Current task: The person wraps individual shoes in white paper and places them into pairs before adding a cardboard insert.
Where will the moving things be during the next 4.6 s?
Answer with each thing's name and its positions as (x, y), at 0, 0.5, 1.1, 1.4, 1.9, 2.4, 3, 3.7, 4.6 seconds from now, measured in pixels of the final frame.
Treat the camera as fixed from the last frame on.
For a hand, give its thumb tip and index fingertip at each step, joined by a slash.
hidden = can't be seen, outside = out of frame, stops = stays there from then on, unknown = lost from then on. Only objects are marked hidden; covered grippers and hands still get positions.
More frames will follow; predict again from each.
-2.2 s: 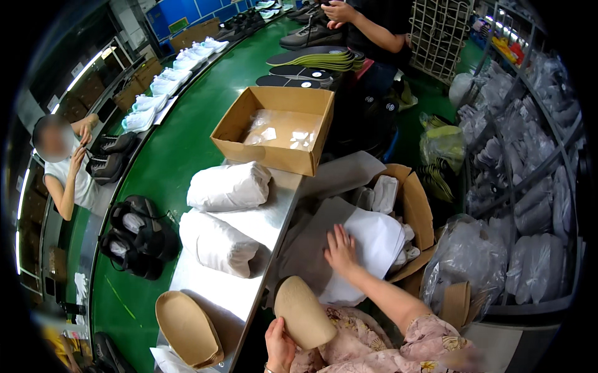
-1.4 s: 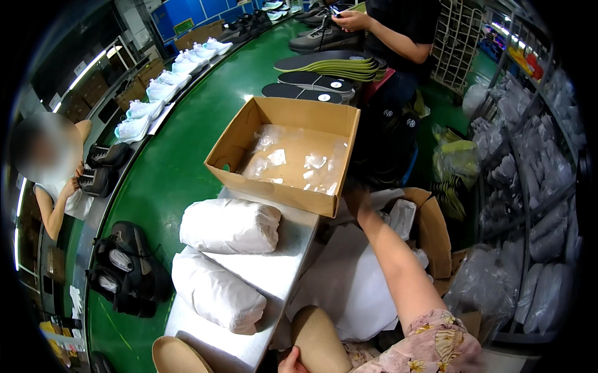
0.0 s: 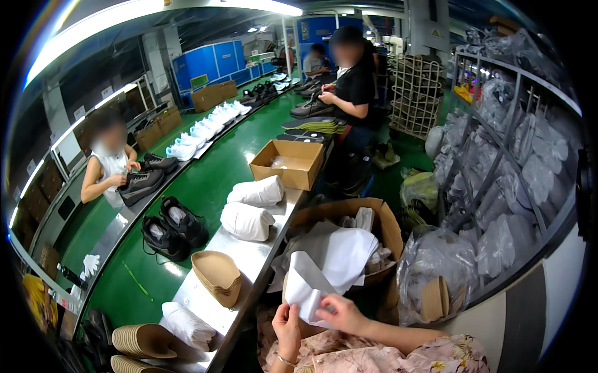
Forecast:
stack of brown cardboard inserts: (311, 298) (300, 296) (291, 277) (301, 259) (311, 253) (313, 272) (313, 271) (300, 237) (296, 251)
white wrapping paper sheet: (310, 289) (323, 306) (325, 301) (332, 283) (332, 272) (340, 270) (360, 259) (332, 260) (318, 282)
left hand: (296, 306)/(297, 304) (300, 317)/(302, 312) (293, 309)/(296, 304) (301, 286)/(305, 284) (307, 275)/(311, 274) (308, 276)/(311, 272) (308, 282)/(300, 271) (308, 268)/(304, 262) (308, 281)/(304, 271)
right hand: (319, 313)/(324, 304) (327, 307)/(330, 292) (344, 311)/(333, 294) (355, 292)/(343, 274) (343, 279)/(338, 272) (353, 263)/(350, 256) (337, 264)/(334, 262) (311, 234)/(308, 234) (299, 251)/(296, 230)

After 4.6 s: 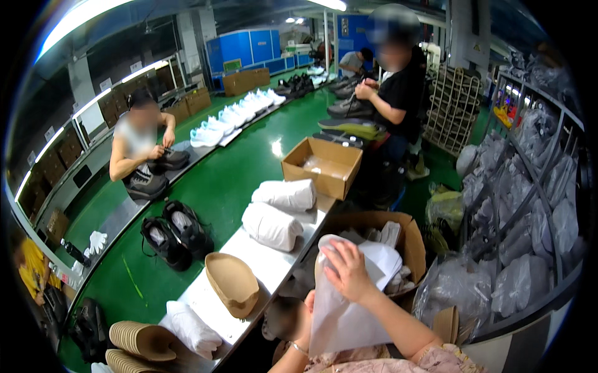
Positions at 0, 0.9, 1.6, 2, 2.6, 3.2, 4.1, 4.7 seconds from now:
stack of brown cardboard inserts: (324, 270) hidden hidden hidden hidden (409, 261) hidden hidden
white wrapping paper sheet: (344, 308) (361, 326) (354, 325) (352, 319) (351, 316) (402, 276) (367, 268) (320, 282)
left hand: (331, 302)/(328, 290) (350, 319)/(348, 306) (351, 323)/(349, 306) (344, 318)/(339, 303) (329, 306)/(340, 300) (336, 316)/(337, 291) (347, 320)/(344, 302) (314, 298)/(304, 286)
right hand: (328, 271)/(328, 249) (336, 280)/(341, 266) (361, 264)/(362, 259) (346, 286)/(343, 274) (333, 303)/(343, 263) (411, 300)/(414, 229) (344, 271)/(385, 230) (343, 277)/(341, 261)

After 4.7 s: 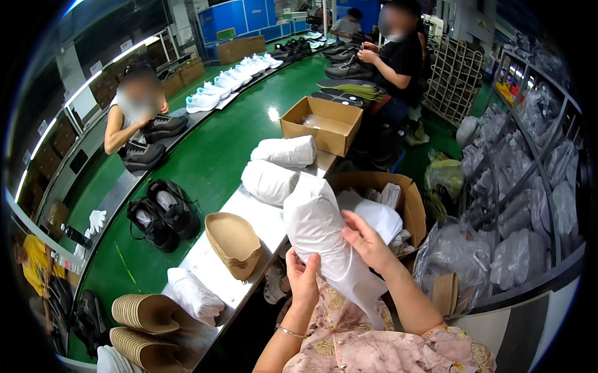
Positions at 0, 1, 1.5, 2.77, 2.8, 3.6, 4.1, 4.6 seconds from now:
white wrapping paper sheet: (322, 238) (330, 245) (318, 241) (294, 239) (294, 239) (290, 237) stops
left hand: (316, 254)/(306, 243) (305, 260)/(327, 245) (321, 259)/(328, 242) (279, 245)/(301, 227) (279, 245)/(301, 227) (271, 247)/(306, 222) (280, 254)/(300, 224) (288, 268)/(311, 232)
right hand: (346, 231)/(343, 215) (355, 236)/(344, 238) (372, 245)/(357, 222) (332, 255)/(336, 248) (330, 257)/(335, 247) (333, 254)/(322, 251) (327, 253)/(320, 243) (349, 253)/(325, 239)

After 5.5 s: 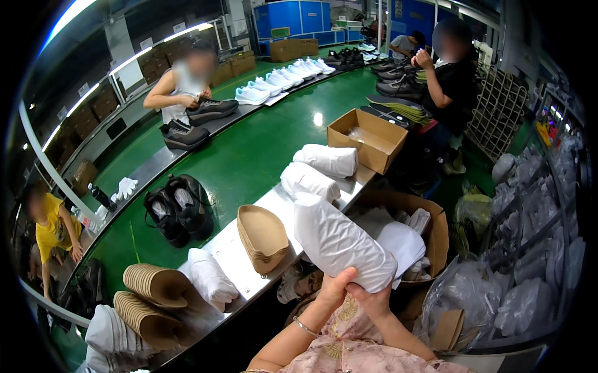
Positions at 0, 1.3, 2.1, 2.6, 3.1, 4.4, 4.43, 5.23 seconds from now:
white wrapping paper sheet: (343, 242) (358, 282) (376, 220) (323, 174) (311, 190) (314, 183) stops
left hand: (351, 269)/(347, 248) (319, 245)/(328, 254) (292, 188)/(298, 201) (291, 149)/(281, 161) (295, 168)/(284, 170) (254, 237)/(246, 229) (255, 237)/(246, 230) (254, 236)/(236, 226)
right hand: (345, 287)/(381, 253) (373, 311)/(397, 274) (388, 249)/(405, 219) (328, 193)/(351, 174) (311, 206)/(337, 186) (275, 258)/(277, 252) (275, 259)/(277, 253) (371, 278)/(370, 275)

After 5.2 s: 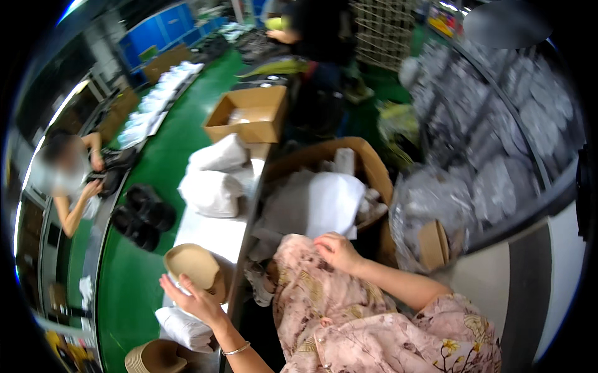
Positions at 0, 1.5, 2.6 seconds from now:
stack of brown cardboard inserts: (433, 245) (416, 246) (389, 238)
left hand: (182, 277)/(166, 275) (293, 246)/(282, 234) (367, 252)/(350, 247)
right hand: (319, 248)/(317, 245) (425, 246)/(428, 245) (408, 250)/(411, 242)

